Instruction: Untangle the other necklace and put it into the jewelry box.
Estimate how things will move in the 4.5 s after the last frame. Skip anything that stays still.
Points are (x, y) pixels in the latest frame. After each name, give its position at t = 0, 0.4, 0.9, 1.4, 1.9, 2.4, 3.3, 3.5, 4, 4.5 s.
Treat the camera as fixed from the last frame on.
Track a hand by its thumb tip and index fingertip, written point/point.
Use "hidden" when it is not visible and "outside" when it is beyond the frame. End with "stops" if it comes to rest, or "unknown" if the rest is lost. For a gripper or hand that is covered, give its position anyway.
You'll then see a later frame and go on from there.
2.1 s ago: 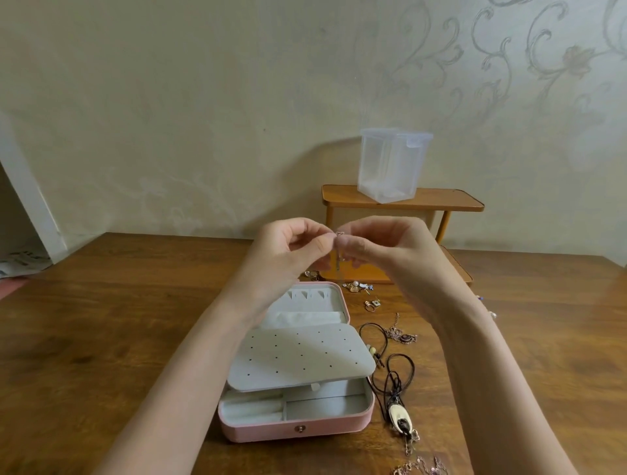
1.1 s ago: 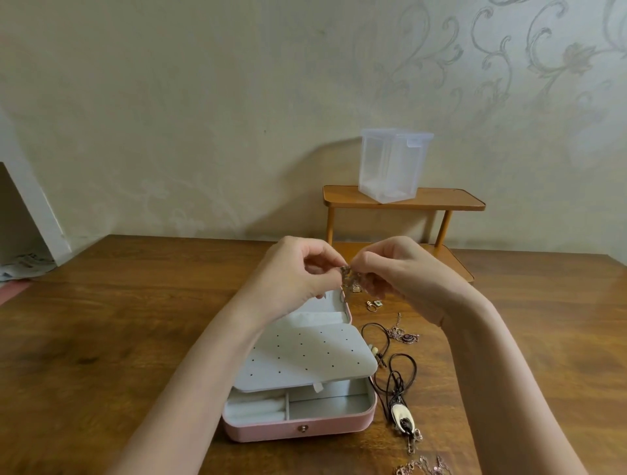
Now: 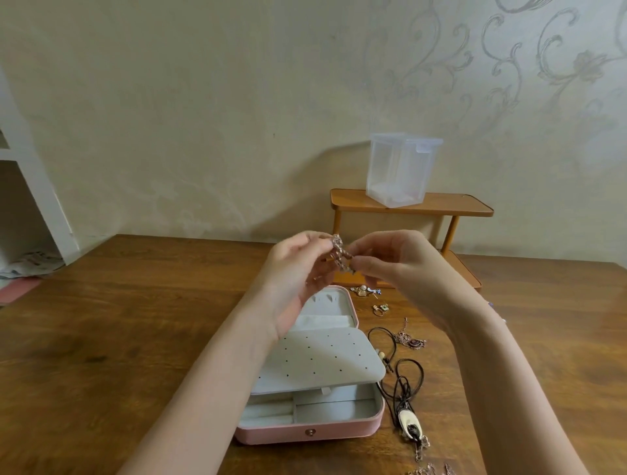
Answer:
thin silver chain necklace: (340, 254) (357, 244) (355, 257) (363, 279) (351, 261) (350, 253) (364, 261) (368, 258) (346, 249) (342, 258)
left hand: (333, 240)/(342, 241) (357, 251)/(355, 244) (353, 250)/(341, 227) (365, 282)/(362, 261) (351, 242)/(338, 230) (340, 241)/(342, 247) (361, 262)/(367, 255) (360, 257)/(364, 260) (332, 235)/(338, 244) (336, 239)/(339, 243)
right hand: (347, 260)/(338, 260) (365, 240)/(360, 242) (360, 249)/(356, 251) (355, 265)/(357, 283) (347, 262)/(354, 276) (349, 254)/(353, 265) (390, 225)/(397, 230) (389, 224)/(397, 227) (365, 238)/(360, 241) (349, 252)/(347, 262)

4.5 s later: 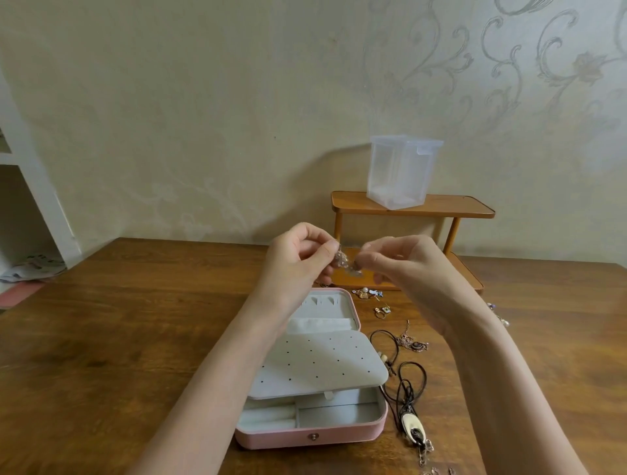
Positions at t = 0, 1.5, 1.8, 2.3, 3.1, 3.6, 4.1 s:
thin silver chain necklace: (344, 261) (350, 266) (345, 272) (341, 265) (376, 260) (361, 251) (377, 251)
left hand: (338, 242)/(341, 246) (353, 252)/(356, 250) (347, 250)/(353, 259) (339, 251)/(336, 251) (369, 272)/(367, 279) (353, 237)/(339, 240) (339, 250)/(347, 240)
right hand: (351, 255)/(349, 265) (348, 249)/(346, 252) (346, 251)/(344, 262) (342, 246)/(338, 263) (372, 242)/(371, 255) (371, 244)/(367, 252) (374, 237)/(369, 253)

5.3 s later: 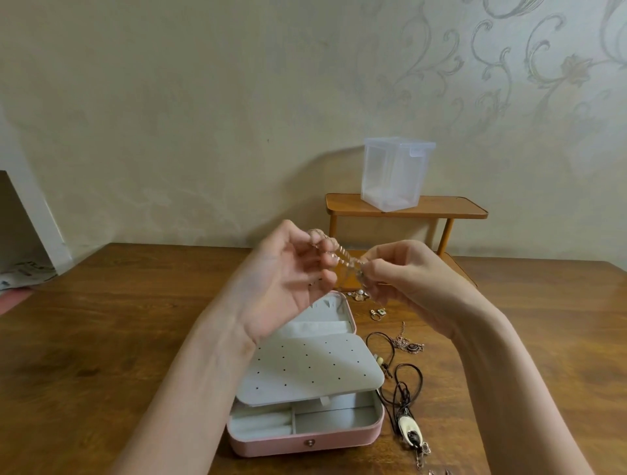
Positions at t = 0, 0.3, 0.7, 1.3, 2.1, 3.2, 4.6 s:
thin silver chain necklace: (348, 260) (342, 245) (343, 252) (349, 273) (354, 279) (348, 298) (355, 336)
left hand: (318, 239)/(317, 241) (300, 216)/(319, 204) (357, 267)/(353, 209) (332, 255)/(323, 238) (354, 279)/(346, 257) (355, 277)/(348, 279) (357, 317)/(347, 310)
right hand: (358, 270)/(360, 285) (368, 262)/(371, 277) (348, 260)/(348, 271) (361, 258)/(361, 265) (347, 272)/(350, 282) (354, 279)/(348, 292) (355, 310)/(353, 315)

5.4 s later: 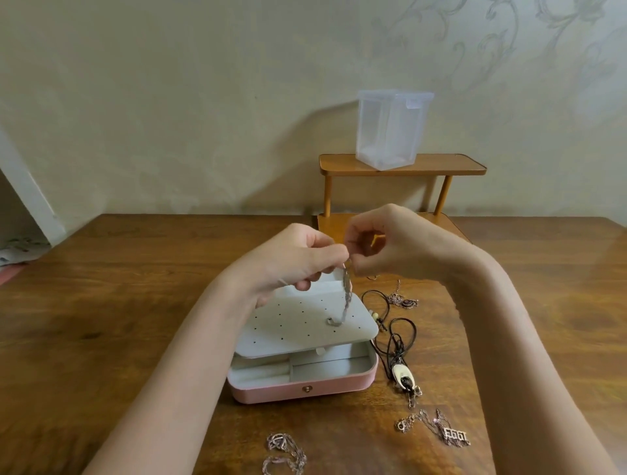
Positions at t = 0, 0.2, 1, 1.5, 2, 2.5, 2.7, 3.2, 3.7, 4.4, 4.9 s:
thin silver chain necklace: (347, 287) (344, 288) (333, 231) (323, 227) (310, 243) (344, 221) (347, 227) (346, 255) (347, 239) (348, 212) (346, 220)
left hand: (344, 259)/(338, 270) (354, 266)/(340, 265) (311, 217)/(315, 220) (317, 211)/(316, 215) (306, 198)/(299, 198) (320, 211)/(322, 205) (346, 220)/(355, 211) (345, 242)/(351, 245) (350, 217)/(347, 231) (326, 228)/(318, 205) (315, 195)/(318, 213)
right hand: (347, 266)/(349, 265) (343, 263)/(351, 267) (348, 219)/(352, 232) (366, 205)/(364, 213) (315, 244)/(313, 245) (343, 218)/(342, 229) (343, 219)/(341, 231) (345, 237)/(345, 252) (356, 216)/(358, 232) (368, 194)/(369, 195) (372, 188)/(378, 189)

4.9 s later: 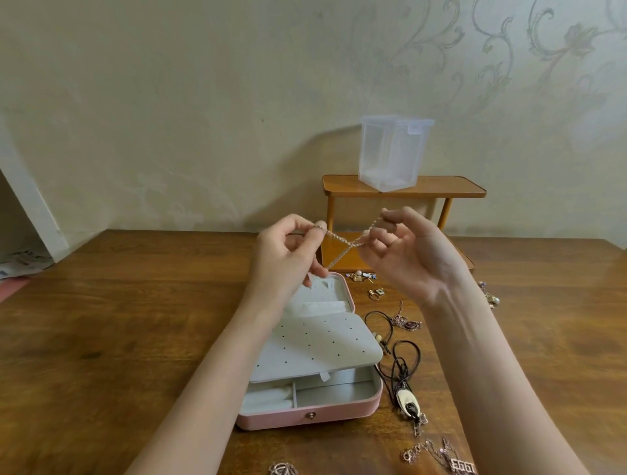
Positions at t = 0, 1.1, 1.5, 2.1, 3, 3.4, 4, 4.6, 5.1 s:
thin silver chain necklace: (351, 244) (311, 252) (303, 233) (349, 284) (306, 220) (299, 210) (271, 251) (268, 274) (267, 278)
left hand: (321, 219)/(323, 237) (267, 182)/(294, 233) (245, 175)/(257, 187) (313, 259)/(320, 266) (255, 292)/(240, 303) (252, 262)/(246, 259) (265, 258)/(262, 247) (281, 254)/(274, 242) (278, 256)/(275, 249)
right hand: (376, 213)/(382, 214) (340, 264)/(330, 269) (339, 253)/(339, 261) (401, 214)/(385, 205) (309, 152)/(287, 158) (316, 131)/(294, 130) (280, 184)/(258, 193) (287, 226)/(287, 228) (290, 236)/(302, 235)

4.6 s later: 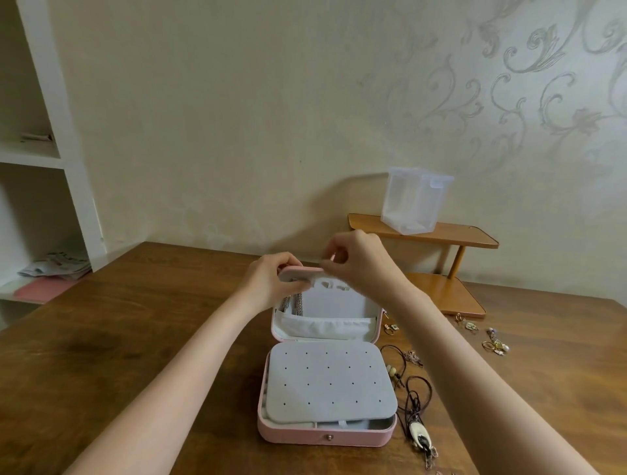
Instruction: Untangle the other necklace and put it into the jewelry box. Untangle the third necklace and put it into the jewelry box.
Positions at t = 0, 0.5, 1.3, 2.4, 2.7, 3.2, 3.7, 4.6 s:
thin silver chain necklace: (302, 299) (301, 302) (308, 293) (309, 301) (309, 303) (307, 307) (313, 302) (308, 327)
pink jewelry box: (327, 362) (328, 363) (326, 365) (330, 371) (331, 371) (330, 370) (333, 367) (332, 376)
left hand: (312, 282)/(306, 271) (311, 284)/(308, 277) (317, 294)/(307, 258) (304, 284)/(302, 267) (308, 290)/(306, 267) (302, 279)/(306, 268) (305, 277)/(311, 266) (296, 308)/(307, 307)
right hand: (323, 259)/(322, 260) (325, 267)/(336, 267) (313, 300)/(314, 303) (324, 298)/(331, 300) (327, 303)/(325, 299) (309, 316)/(307, 318) (323, 298)/(318, 299) (336, 339)/(330, 342)

